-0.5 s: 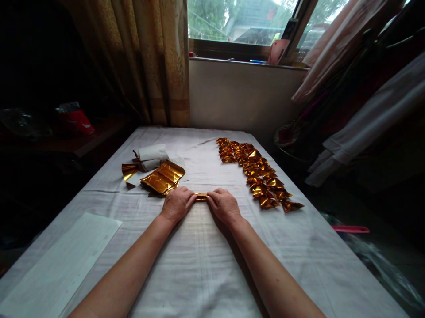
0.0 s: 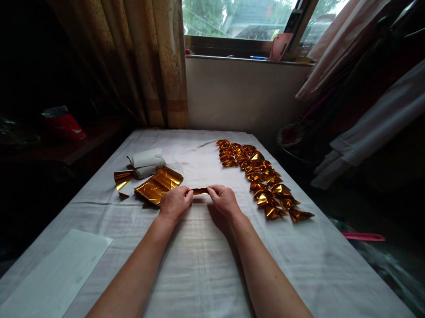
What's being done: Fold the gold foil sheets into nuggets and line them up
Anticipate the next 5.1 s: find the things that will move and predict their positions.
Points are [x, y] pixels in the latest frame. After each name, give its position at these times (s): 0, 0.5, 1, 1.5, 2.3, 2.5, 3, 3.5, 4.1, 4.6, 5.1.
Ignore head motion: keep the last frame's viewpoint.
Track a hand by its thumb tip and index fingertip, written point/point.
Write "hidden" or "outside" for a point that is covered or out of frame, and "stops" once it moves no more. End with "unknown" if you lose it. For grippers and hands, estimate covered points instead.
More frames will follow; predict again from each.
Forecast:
folded gold foil strip: [200, 191] [201, 190] [202, 189] [201, 189] [199, 186] [200, 188] [204, 186] [217, 173] [231, 168] stops
right hand: [208, 189]/[203, 192] [211, 186]/[208, 190] [210, 185]/[210, 192] [209, 187]/[208, 194] [207, 186]/[206, 193] [209, 188]/[207, 193] [213, 186]/[214, 192] [228, 175]/[227, 178] [240, 167]/[241, 170] [219, 187]/[216, 185] [216, 186]/[216, 177]

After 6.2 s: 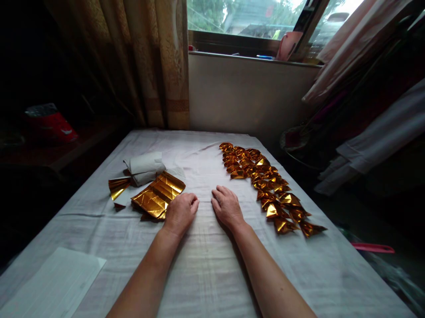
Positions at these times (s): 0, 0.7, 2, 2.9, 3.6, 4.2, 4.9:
gold foil sheet with white back: [159, 194] [162, 188] [210, 207] [212, 204] stops
left hand: [195, 200]/[195, 204] [174, 201]/[171, 201] [193, 214]/[201, 208] [202, 206]/[200, 194] [219, 230]/[219, 205] [219, 232]/[221, 208] [218, 233]/[221, 212]
right hand: [213, 199]/[211, 191] [216, 207]/[212, 200] [228, 197]/[228, 187] [222, 206]/[217, 206] [221, 206]/[221, 193] [226, 207]/[223, 200] [229, 209]/[227, 210]

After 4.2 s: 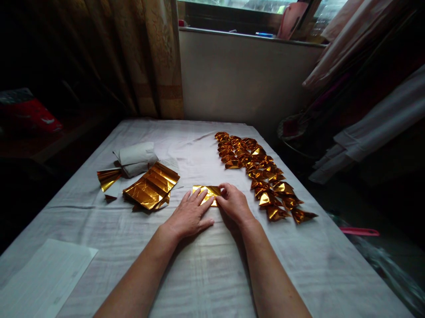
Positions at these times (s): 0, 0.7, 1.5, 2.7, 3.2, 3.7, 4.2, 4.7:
gold foil sheet with white back: [207, 195] [208, 194] [208, 194] [210, 193] [210, 193] [209, 193] [208, 194] [201, 210]
left hand: [212, 221]/[214, 198] [211, 222]/[214, 202] [199, 221]/[205, 205] [206, 223]/[208, 207] [203, 207]/[202, 205] [207, 203]/[205, 205] [202, 203]/[201, 206] [194, 217]/[195, 218]
right hand: [219, 197]/[217, 190] [222, 199]/[221, 199] [220, 201]/[225, 203] [226, 200]/[227, 202] [226, 200]/[227, 202] [223, 198]/[222, 199] [217, 202]/[215, 202] [216, 213]/[218, 217]

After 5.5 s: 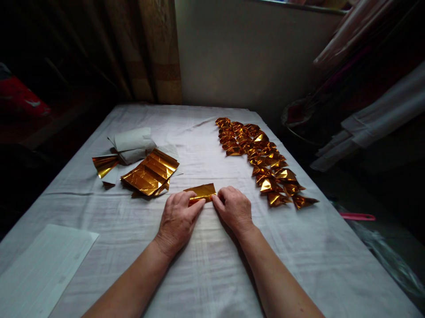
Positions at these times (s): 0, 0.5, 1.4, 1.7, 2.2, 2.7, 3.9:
left hand: [199, 207]/[205, 200] [207, 216]/[207, 200] [191, 221]/[195, 204] [191, 220]/[195, 204] [198, 223]/[200, 204] [192, 215]/[195, 205] [199, 209]/[200, 195]
right hand: [214, 195]/[219, 200] [215, 194]/[219, 200] [197, 218]/[196, 197] [209, 215]/[210, 195] [208, 215]/[209, 196] [213, 195]/[213, 180] [217, 194]/[215, 177]

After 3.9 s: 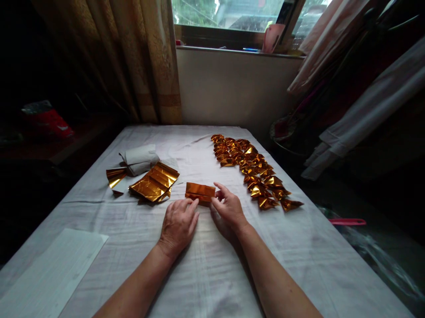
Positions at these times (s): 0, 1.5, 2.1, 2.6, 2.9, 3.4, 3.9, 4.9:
gold foil sheet with white back: [200, 193] [198, 218] [197, 211] [199, 210] [198, 209] [199, 210] [197, 210] [198, 214]
left hand: [197, 212]/[198, 200] [186, 227]/[194, 221] [189, 221]/[187, 224] [191, 222]/[195, 214] [201, 234]/[204, 221] [194, 236]/[199, 224] [184, 237]/[191, 226] [187, 225]/[188, 209]
right hand: [212, 199]/[211, 184] [209, 225]/[202, 223] [211, 215]/[211, 219] [210, 213]/[213, 216] [210, 212]/[212, 206] [213, 214]/[214, 205] [205, 222]/[200, 213] [213, 221]/[210, 203]

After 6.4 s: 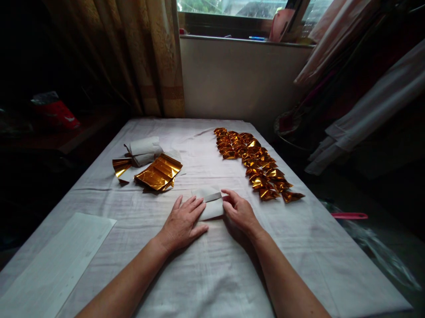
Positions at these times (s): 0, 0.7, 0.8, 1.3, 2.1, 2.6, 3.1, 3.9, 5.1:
gold foil sheet with white back: [210, 204] [208, 202] [209, 204] [209, 203] [207, 204] [206, 203] [204, 204] [200, 205] [200, 204]
left hand: [206, 227]/[208, 205] [198, 210]/[203, 207] [196, 208]/[201, 201] [199, 214]/[205, 207] [201, 219]/[205, 207] [207, 226]/[209, 209] [195, 222]/[200, 211] [195, 210]/[196, 207] [196, 202]/[192, 203]
right hand: [226, 204]/[219, 193] [218, 203]/[217, 207] [218, 201]/[220, 208] [216, 201]/[221, 205] [209, 219]/[210, 199] [211, 218]/[212, 198] [210, 215]/[211, 198] [202, 210]/[202, 204] [202, 205]/[201, 204]

